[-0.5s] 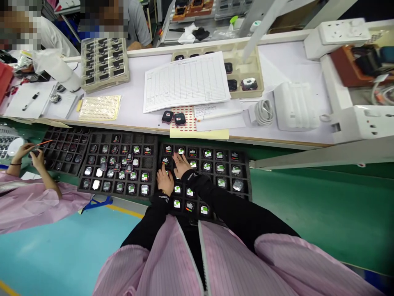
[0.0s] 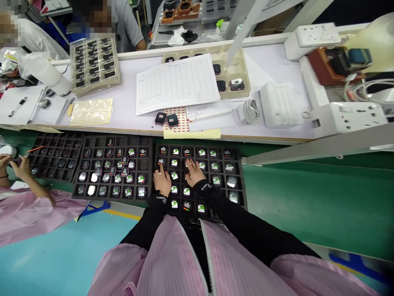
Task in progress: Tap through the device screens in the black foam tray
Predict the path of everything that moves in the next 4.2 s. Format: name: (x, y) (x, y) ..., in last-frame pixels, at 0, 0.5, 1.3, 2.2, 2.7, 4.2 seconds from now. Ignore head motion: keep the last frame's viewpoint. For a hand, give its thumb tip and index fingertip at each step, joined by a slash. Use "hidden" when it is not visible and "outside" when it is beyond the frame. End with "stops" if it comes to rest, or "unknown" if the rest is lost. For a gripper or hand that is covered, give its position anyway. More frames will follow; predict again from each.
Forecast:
left hand: (166, 173)/(160, 164) (165, 173)/(158, 164) (164, 188)/(159, 176) (167, 186)/(161, 174) (167, 182)/(163, 168) (167, 210)/(156, 200)
right hand: (188, 174)/(187, 159) (187, 167)/(191, 152) (167, 166)/(167, 151) (170, 167)/(168, 151) (167, 167)/(165, 150) (201, 225)/(185, 210)

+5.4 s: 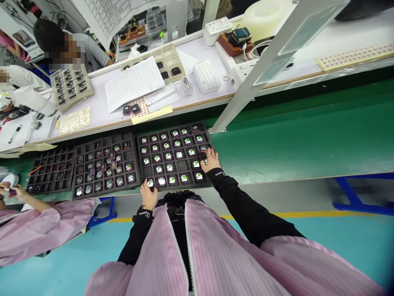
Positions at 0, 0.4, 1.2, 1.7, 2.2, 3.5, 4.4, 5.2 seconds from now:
small square smartwatch device: (150, 183) (150, 183) (150, 183) (150, 183) (150, 183) (151, 184) (151, 185) (168, 170)
small square smartwatch device: (211, 175) (211, 175) (211, 175) (211, 175) (211, 175) (211, 175) hidden (182, 166)
left hand: (154, 188)/(146, 179) (154, 188)/(146, 180) (153, 188)/(145, 180) (153, 186)/(145, 179) (153, 186)/(145, 179) (155, 188)/(151, 179) (156, 188)/(149, 179) (167, 173)/(167, 163)
right hand: (201, 162)/(207, 147) (202, 155)/(207, 143) (197, 141)/(201, 129) (208, 161)/(209, 148) (205, 158)/(208, 145) (215, 172)/(214, 174) unknown

